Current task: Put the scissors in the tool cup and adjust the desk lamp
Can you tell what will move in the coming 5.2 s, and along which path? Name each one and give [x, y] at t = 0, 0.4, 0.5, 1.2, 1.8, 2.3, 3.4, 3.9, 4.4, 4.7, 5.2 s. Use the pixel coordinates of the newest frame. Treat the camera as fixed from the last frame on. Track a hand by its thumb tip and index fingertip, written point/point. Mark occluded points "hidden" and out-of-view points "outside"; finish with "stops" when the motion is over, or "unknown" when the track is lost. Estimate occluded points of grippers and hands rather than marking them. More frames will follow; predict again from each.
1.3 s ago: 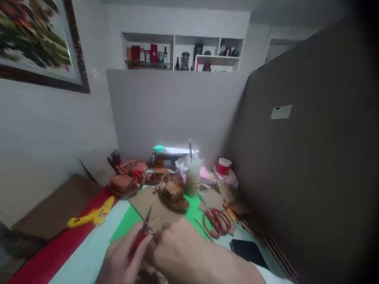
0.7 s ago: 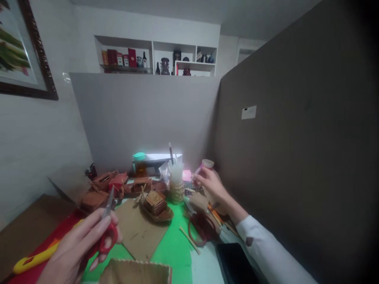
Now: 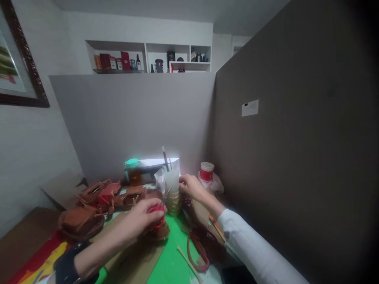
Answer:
small red-handled scissors: [159, 209] [169, 210] [171, 208] hidden hidden hidden [181, 190] [198, 175] [203, 160] [199, 160] [198, 163]
woven tool cup with glue sticks: [172, 196] [172, 196] [172, 196] [173, 193] [174, 195] [173, 196] [174, 197] [182, 183] [195, 166] stops
left hand: [169, 211]/[165, 215] [177, 215]/[172, 219] [175, 213]/[173, 213] [173, 181]/[173, 177] [175, 192]/[173, 181] [175, 185]/[175, 181] [175, 185]/[175, 181] [179, 176]/[176, 165] [138, 161]/[137, 159] [130, 157]/[130, 157] [125, 161]/[123, 160]
right hand: [176, 183]/[178, 182] [176, 198]/[175, 206] [178, 192]/[177, 200] [182, 184]/[182, 187] [188, 199]/[186, 194] [183, 187]/[184, 190] [180, 201]/[180, 188] [178, 185]/[180, 180] [193, 162]/[196, 164] [189, 165]/[193, 165] [188, 169]/[191, 169]

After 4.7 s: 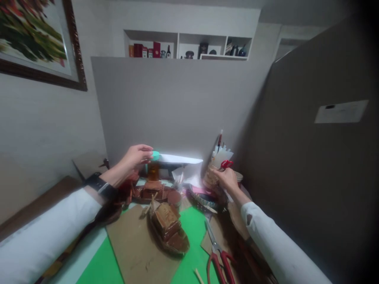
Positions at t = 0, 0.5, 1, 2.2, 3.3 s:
left hand: [153, 149]/[153, 150] [147, 152]/[144, 151] [154, 154]/[151, 152] [155, 155]/[150, 150] [152, 149]/[147, 145]
right hand: [213, 170]/[216, 170] [210, 174]/[213, 173] [212, 175]/[215, 173] [222, 171]/[223, 170] [224, 168]/[223, 164]

